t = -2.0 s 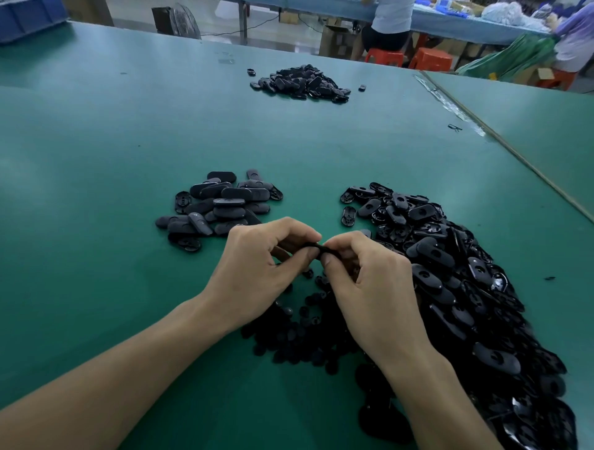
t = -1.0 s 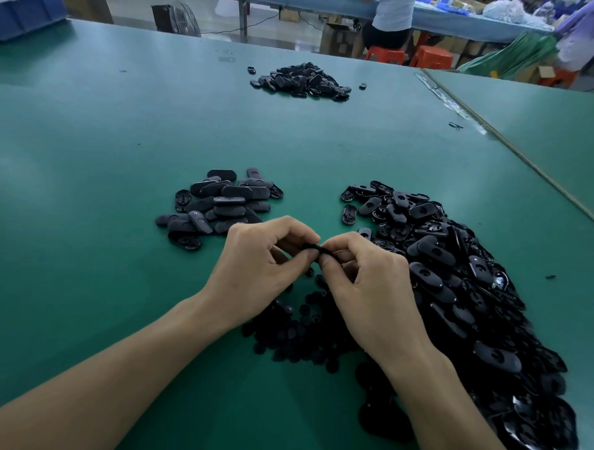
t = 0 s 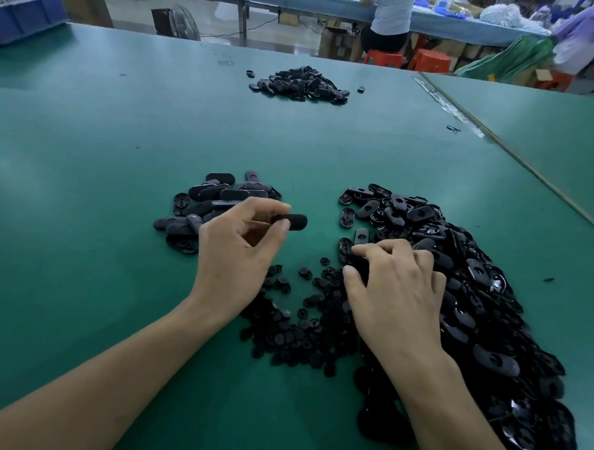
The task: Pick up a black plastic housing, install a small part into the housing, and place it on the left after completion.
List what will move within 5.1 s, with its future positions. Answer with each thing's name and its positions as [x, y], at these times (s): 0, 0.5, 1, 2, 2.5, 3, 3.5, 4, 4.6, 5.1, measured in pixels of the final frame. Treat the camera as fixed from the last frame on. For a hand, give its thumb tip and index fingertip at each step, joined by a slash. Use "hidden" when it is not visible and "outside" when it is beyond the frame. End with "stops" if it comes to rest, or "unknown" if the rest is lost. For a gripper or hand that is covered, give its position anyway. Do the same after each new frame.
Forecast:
black oval plastic housing: [290, 222] hidden hidden [261, 205] stops
black oval plastic housing: hidden hidden hidden [317, 245] [315, 239] [296, 229] [299, 228] [302, 230] [303, 234] [305, 239]
left hand: [285, 220]/[293, 207] [261, 209]/[253, 183] [271, 212]/[278, 208] [316, 245]/[315, 235] [317, 241]/[316, 230] [303, 231]/[302, 230] [305, 236]/[306, 229] [310, 236]/[304, 240] [312, 242]/[305, 246] [311, 246]/[305, 252]
right hand: [346, 260]/[353, 240] [347, 262]/[355, 261] [362, 243]/[359, 248] [321, 250]/[322, 246] [327, 243]/[323, 236] [324, 261]/[324, 246] [330, 267]/[324, 262] [331, 253]/[327, 261] [318, 260]/[313, 264] [315, 268]/[307, 257]

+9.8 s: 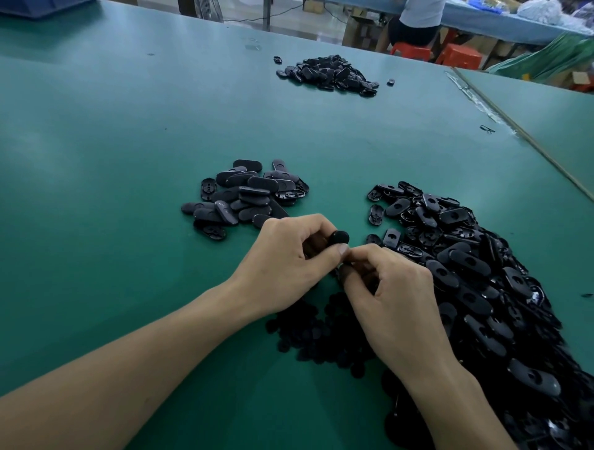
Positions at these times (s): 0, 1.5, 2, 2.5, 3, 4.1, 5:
black oval plastic housing: [338, 238] [323, 212] [327, 218] [325, 215] [282, 184] [233, 187] [233, 187]
left hand: [341, 246]/[337, 251] [327, 217]/[336, 203] [324, 221]/[333, 203] [318, 219]/[330, 200] [285, 188]/[283, 168] [296, 208]/[305, 207] [324, 215]/[314, 216]
right hand: [346, 267]/[336, 259] [305, 282]/[306, 268] [327, 262]/[330, 269] [341, 258]/[333, 248] [314, 283]/[314, 280] [377, 243]/[377, 247] [333, 271]/[339, 255]

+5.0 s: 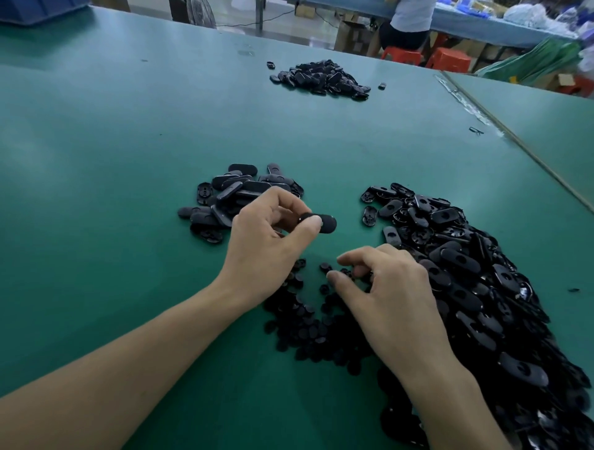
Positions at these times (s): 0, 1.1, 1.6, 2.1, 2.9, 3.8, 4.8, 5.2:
black oval plastic housing: [317, 223] [318, 215] [323, 224] [338, 239] [337, 245] [339, 243] stops
left hand: [318, 217]/[309, 218] [315, 219]/[315, 209] [321, 222]/[324, 214] [334, 241]/[342, 231] [336, 247]/[341, 238] [334, 245]/[343, 236] [338, 244]/[344, 232] [341, 245]/[347, 228]
right hand: [329, 271]/[334, 256] [359, 251]/[350, 263] [348, 256]/[340, 249] [343, 252]/[342, 246] [346, 250]/[342, 246] [344, 251]/[341, 249] [347, 249]/[345, 221] [349, 250]/[342, 235]

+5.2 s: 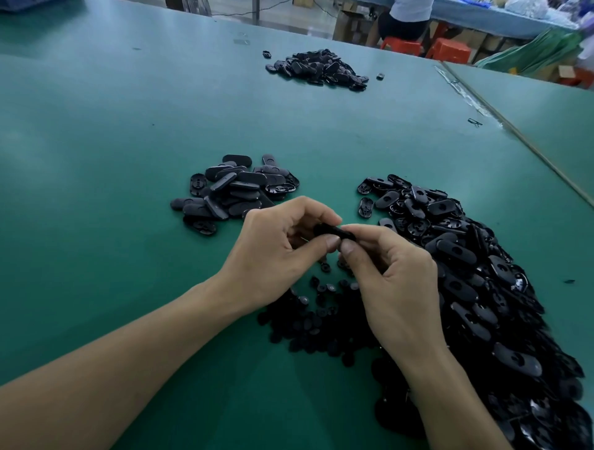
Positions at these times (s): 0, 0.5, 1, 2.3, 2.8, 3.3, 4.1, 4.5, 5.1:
left hand: [336, 237]/[341, 220] [334, 236]/[339, 217] [338, 233]/[343, 206] [334, 237]/[343, 217] [332, 236]/[343, 217] [327, 238]/[331, 224] [338, 247]/[339, 233] [334, 243]/[345, 219] [333, 233]/[343, 229]
right hand: [344, 242]/[337, 227] [342, 241]/[338, 231] [343, 238]/[339, 237] [345, 241]/[337, 238] [346, 243]/[339, 237] [345, 241]/[342, 229] [342, 242]/[343, 243] [341, 241]/[343, 237] [343, 241]/[338, 236]

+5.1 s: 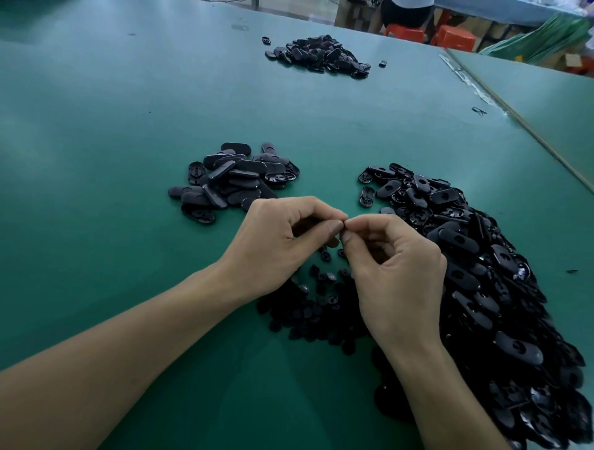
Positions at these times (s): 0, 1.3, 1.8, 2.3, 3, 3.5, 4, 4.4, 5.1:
left hand: [335, 222]/[344, 218] [336, 227]/[344, 215] [333, 226]/[342, 215] [331, 227]/[344, 216] [332, 225]/[345, 214] [319, 233]/[343, 216] [336, 235]/[344, 220] stops
right hand: [344, 229]/[340, 224] [340, 230]/[338, 227] [337, 233]/[336, 230] [338, 233]/[335, 224] [338, 232]/[336, 225] [334, 235]/[328, 221] [340, 227]/[343, 230] [338, 231]/[341, 232] [341, 229]/[337, 225]

